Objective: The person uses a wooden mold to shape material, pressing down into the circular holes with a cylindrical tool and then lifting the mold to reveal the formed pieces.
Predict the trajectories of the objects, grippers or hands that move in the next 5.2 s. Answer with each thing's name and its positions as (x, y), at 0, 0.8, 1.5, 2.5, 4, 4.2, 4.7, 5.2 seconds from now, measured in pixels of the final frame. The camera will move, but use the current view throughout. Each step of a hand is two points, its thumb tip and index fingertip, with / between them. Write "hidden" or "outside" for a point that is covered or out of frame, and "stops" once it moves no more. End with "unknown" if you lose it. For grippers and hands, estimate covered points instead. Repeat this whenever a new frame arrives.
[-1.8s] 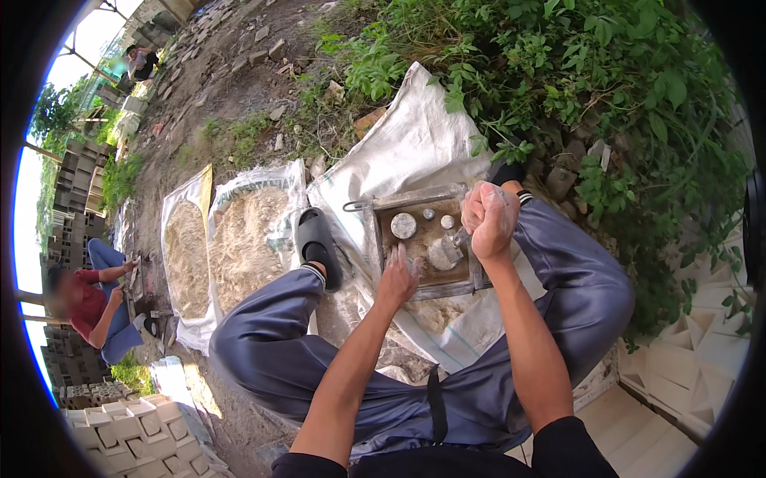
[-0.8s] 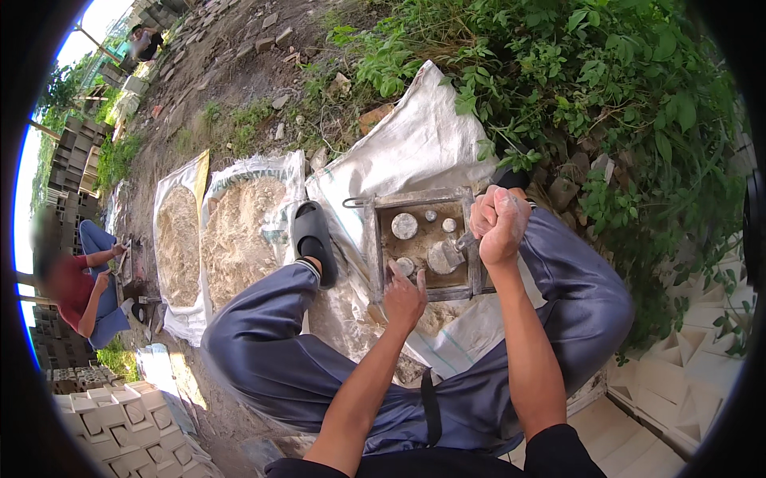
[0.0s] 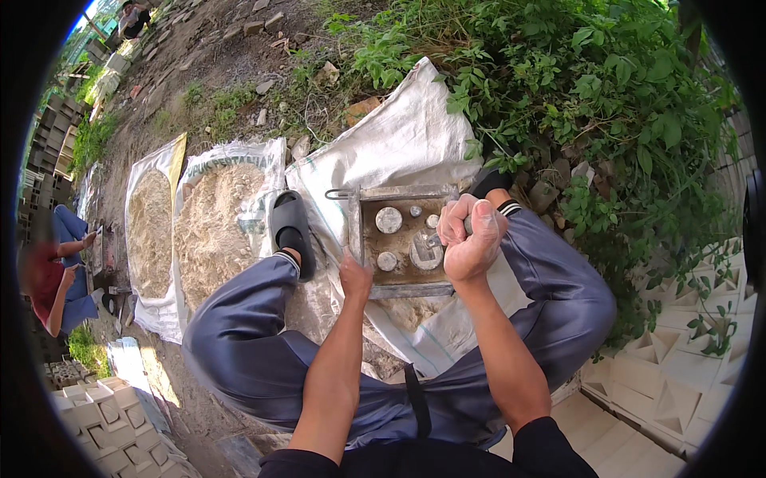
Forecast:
metal hammer-shaped tamping tool: (436, 240) (365, 210) (369, 210) (377, 208) (374, 209) (377, 208) stops
left hand: (368, 264)/(347, 250) (361, 241)/(371, 248) (359, 240)/(368, 243) (356, 242)/(365, 251) stops
right hand: (479, 200)/(460, 235) (406, 184)/(394, 209) (404, 179)/(395, 204) (434, 176)/(412, 199) (403, 181)/(400, 203) (425, 184)/(405, 202) (425, 179)/(411, 202) (426, 183)/(415, 204)

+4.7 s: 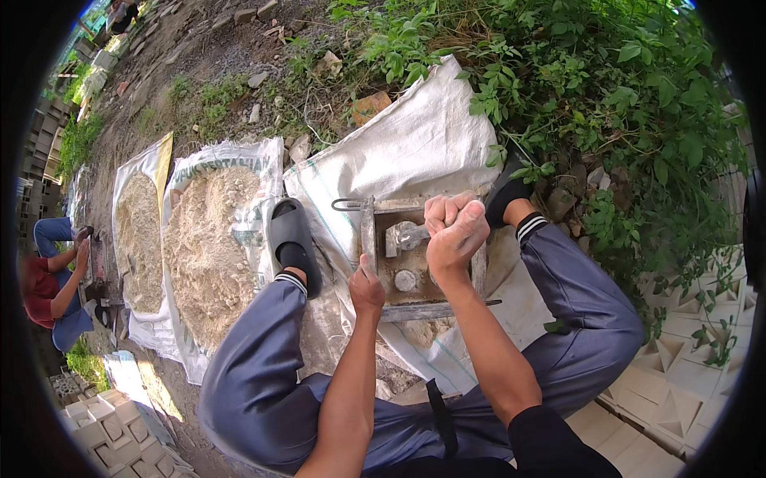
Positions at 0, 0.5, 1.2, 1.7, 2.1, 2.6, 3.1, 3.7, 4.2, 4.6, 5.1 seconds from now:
metal hammer-shaped tamping tool: (412, 235) (412, 237) (405, 242) (406, 234) (387, 222) (393, 226) (395, 229) (398, 244) (390, 263) (397, 255) (389, 256)
right hand: (465, 204)/(442, 226) (468, 212)/(447, 229) (436, 216)/(419, 231) (402, 218)/(402, 225) (378, 189)/(390, 205) (413, 184)/(409, 208) (405, 201)/(410, 229) (421, 213)/(422, 245) (399, 228)/(407, 258) (408, 224)/(409, 253) (392, 227)/(395, 250)

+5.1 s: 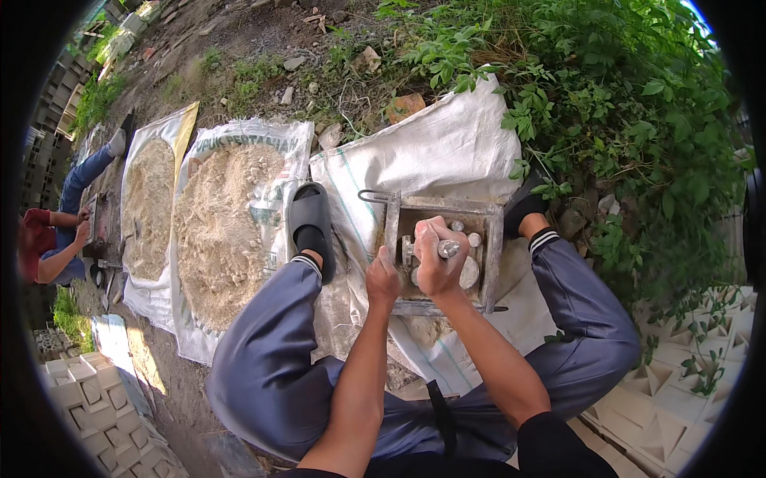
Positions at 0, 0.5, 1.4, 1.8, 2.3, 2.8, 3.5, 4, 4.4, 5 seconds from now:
metal hammer-shaped tamping tool: (414, 250) (412, 254) (427, 234) (424, 245) (415, 261) (423, 291) (423, 313) (424, 312) (416, 309) (432, 314)
right hand: (421, 222)/(420, 245) (423, 225)/(424, 249) (452, 202)/(453, 233) (454, 219)/(449, 248) (432, 237)/(433, 264) (436, 271)/(434, 300) (438, 306)/(439, 333) (441, 309)/(443, 338) (437, 310)/(437, 336) (449, 312)/(448, 340)

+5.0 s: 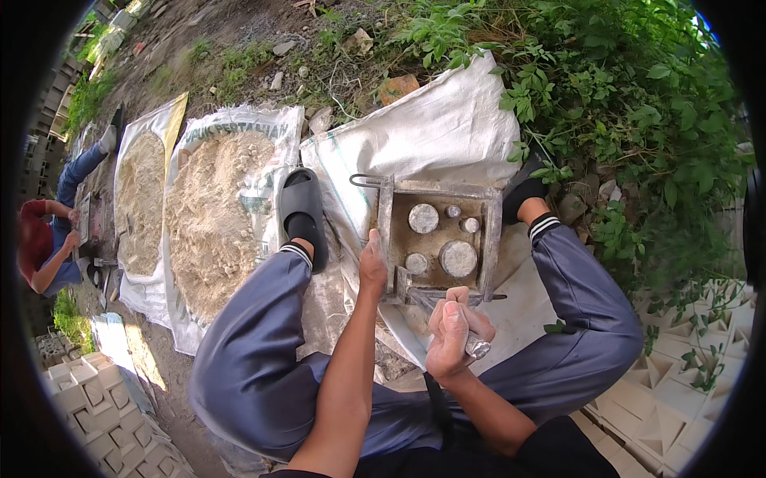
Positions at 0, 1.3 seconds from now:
metal hammer-shaped tamping tool: (426, 302) (417, 255)
right hand: (445, 300)/(444, 330) (440, 224)/(437, 259)

